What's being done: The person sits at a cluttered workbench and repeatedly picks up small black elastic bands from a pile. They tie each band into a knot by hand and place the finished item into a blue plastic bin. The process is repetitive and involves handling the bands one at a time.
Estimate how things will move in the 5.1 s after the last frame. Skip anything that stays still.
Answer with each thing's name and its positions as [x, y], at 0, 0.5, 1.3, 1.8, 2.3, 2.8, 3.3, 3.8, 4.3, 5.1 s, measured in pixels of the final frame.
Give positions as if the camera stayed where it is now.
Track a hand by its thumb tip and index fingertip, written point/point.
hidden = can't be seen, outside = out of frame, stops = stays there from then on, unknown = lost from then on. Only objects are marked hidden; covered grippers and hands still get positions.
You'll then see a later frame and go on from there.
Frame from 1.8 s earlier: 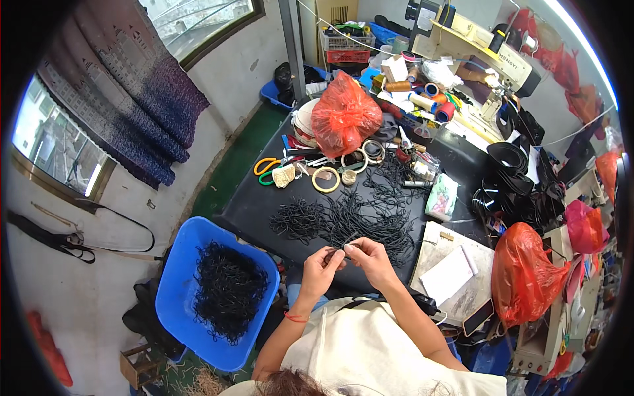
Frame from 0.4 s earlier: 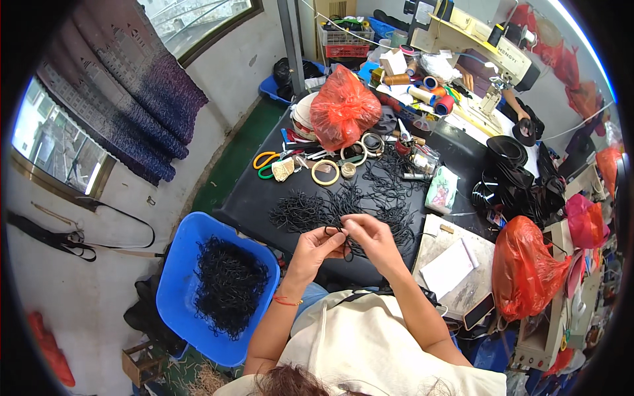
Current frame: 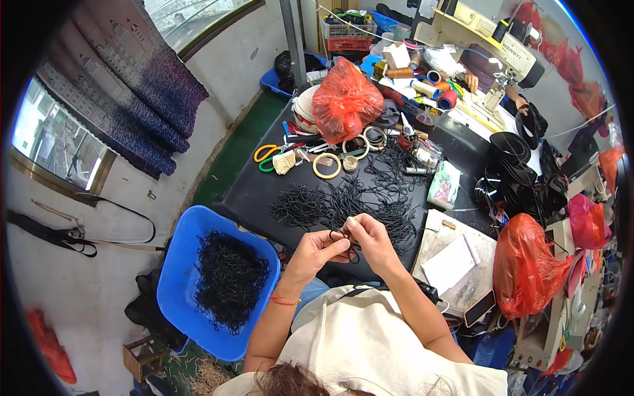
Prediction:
black elastic band: [348, 244] [342, 229] [344, 231] hidden hidden hidden hidden hidden hidden hidden
black elastic band: hidden hidden hidden hidden [358, 218] [352, 221] [345, 226] [341, 226] [341, 229] [338, 231]
left hand: [344, 241]/[350, 241] [338, 230]/[340, 229] [344, 237]/[348, 234] [303, 212]/[292, 203] [348, 220]/[349, 212] [345, 222]/[350, 222] [327, 218]/[334, 219] [332, 222]/[338, 221] [336, 227]/[340, 225] [335, 232]/[339, 232]
right hand: [349, 220]/[344, 229] [350, 228]/[349, 230] [351, 224]/[348, 233] [355, 231]/[358, 225] [365, 221]/[363, 217] [361, 218]/[360, 213] [354, 229]/[353, 223] [351, 230]/[350, 224] [349, 237]/[344, 231] [344, 233]/[344, 228]

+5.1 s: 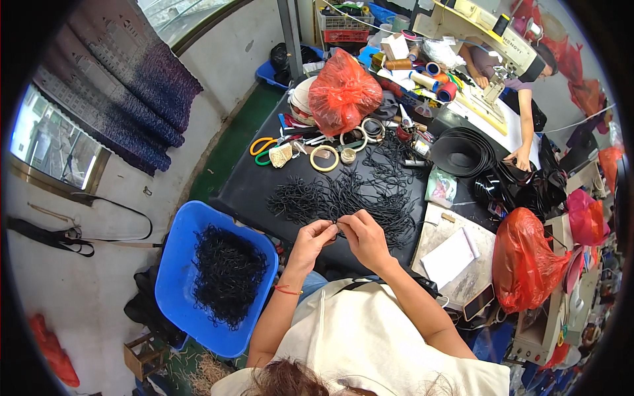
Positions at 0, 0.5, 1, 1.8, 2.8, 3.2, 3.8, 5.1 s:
black elastic band: [337, 226] [342, 236] [338, 226] [336, 227] [344, 237] [341, 239] [339, 244] [346, 228]
left hand: [334, 226]/[338, 226] [338, 243]/[342, 236] [333, 229]/[337, 221] [337, 233]/[333, 223] [342, 246]/[343, 240] [335, 242]/[341, 240] [344, 246]/[344, 244] [346, 230]/[345, 231]
right hand: [343, 227]/[343, 222] [352, 227]/[351, 224] [348, 238]/[338, 232] [338, 230]/[344, 233] [365, 215]/[360, 227] [348, 225]/[348, 238] [348, 227]/[351, 241] [354, 218]/[351, 229]

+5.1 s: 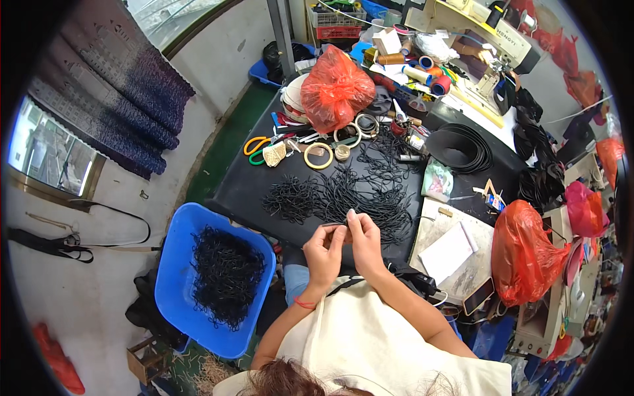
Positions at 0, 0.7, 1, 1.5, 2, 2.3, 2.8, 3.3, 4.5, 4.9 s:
black elastic band: hidden hidden hidden hidden hidden hidden hidden hidden [359, 204] [351, 214]
left hand: [341, 228]/[341, 229] [334, 226]/[334, 230] [329, 224]/[331, 225] [332, 223]/[341, 225] [338, 232]/[348, 232] [332, 224]/[338, 222] [294, 206]/[282, 185] [279, 219]/[278, 198] [238, 257]/[229, 249] [345, 223]/[347, 211]
right hand: [350, 216]/[347, 227] [345, 233]/[338, 224] [344, 232]/[336, 227] [351, 215]/[346, 212] [350, 212]/[342, 224] [359, 205]/[352, 204] [311, 230]/[320, 208] [287, 221]/[292, 198] [360, 204]/[361, 203] [365, 216]/[358, 208]

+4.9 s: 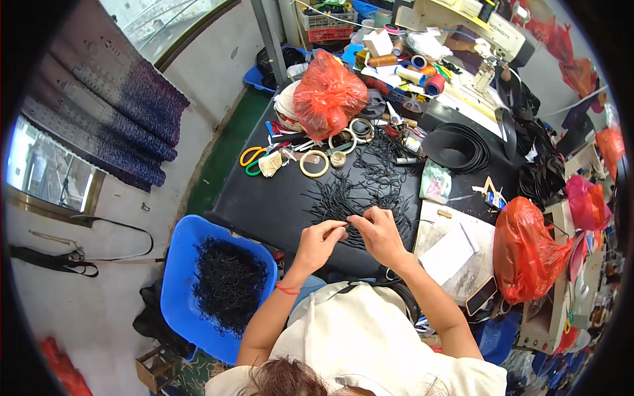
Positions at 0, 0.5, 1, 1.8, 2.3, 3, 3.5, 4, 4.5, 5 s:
black elastic band: [348, 224] [342, 232] [326, 233] [333, 247] [326, 242] [327, 254] [328, 257] [335, 251] stops
left hand: [342, 233]/[344, 220] [332, 238]/[339, 235] [311, 231]/[317, 229] [329, 257]/[335, 253] [322, 244]/[323, 236] [332, 266]/[323, 243] [337, 259]/[335, 253] [337, 257]/[340, 249] [340, 256]/[340, 258] [334, 263]/[337, 259]
right hand: [362, 226]/[354, 218] [353, 217]/[353, 211] [336, 239]/[334, 231] [343, 242]/[343, 237] [336, 249]/[329, 249] [332, 244]/[332, 246] [336, 237]/[342, 249] [337, 238]/[344, 245] [337, 237]/[343, 250] [341, 233]/[343, 248]

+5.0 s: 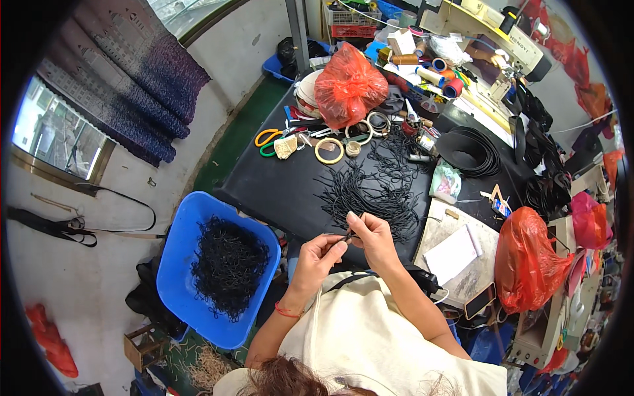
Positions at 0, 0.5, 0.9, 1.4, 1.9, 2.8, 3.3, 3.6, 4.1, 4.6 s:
black elastic band: [346, 238] [338, 230] [336, 227] [340, 230] [346, 235] [344, 223] [298, 207] stops
left hand: [343, 244]/[346, 241] [337, 232]/[341, 234] [334, 226]/[338, 224] [338, 229]/[350, 229] [338, 231]/[346, 230] [340, 229]/[343, 225] [307, 210]/[299, 205] [305, 210]/[296, 202] [352, 217]/[352, 215] [341, 215]/[347, 215]
right hand: [353, 214]/[353, 230] [345, 229]/[342, 229] [352, 231]/[344, 227] [348, 217]/[339, 214] [353, 210]/[346, 219] [353, 224]/[349, 227] [355, 211]/[358, 209] [354, 213]/[357, 212] [367, 216]/[364, 210] [354, 216]/[351, 210]

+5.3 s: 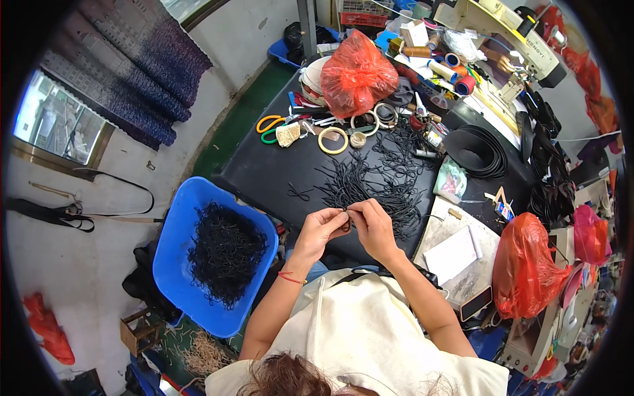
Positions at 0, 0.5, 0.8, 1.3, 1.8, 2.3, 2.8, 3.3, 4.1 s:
black elastic band: [346, 219] [351, 218] [345, 218] [346, 219] [347, 227] [351, 231] [352, 227] [352, 230] [334, 217]
left hand: [342, 214]/[348, 214] [344, 227]/[349, 221] [339, 220]/[344, 214] [339, 219]/[342, 215] [345, 238]/[346, 229] [351, 236]/[353, 237] [349, 231]/[352, 232] [346, 235]/[350, 234] [336, 213]/[344, 213]
right hand: [353, 213]/[353, 209] [360, 222]/[359, 219] [355, 227]/[350, 221] [350, 223]/[352, 224] [348, 223]/[353, 224] [355, 210]/[355, 216] [355, 210]/[354, 223] [354, 213]/[353, 225] [348, 222]/[345, 222]

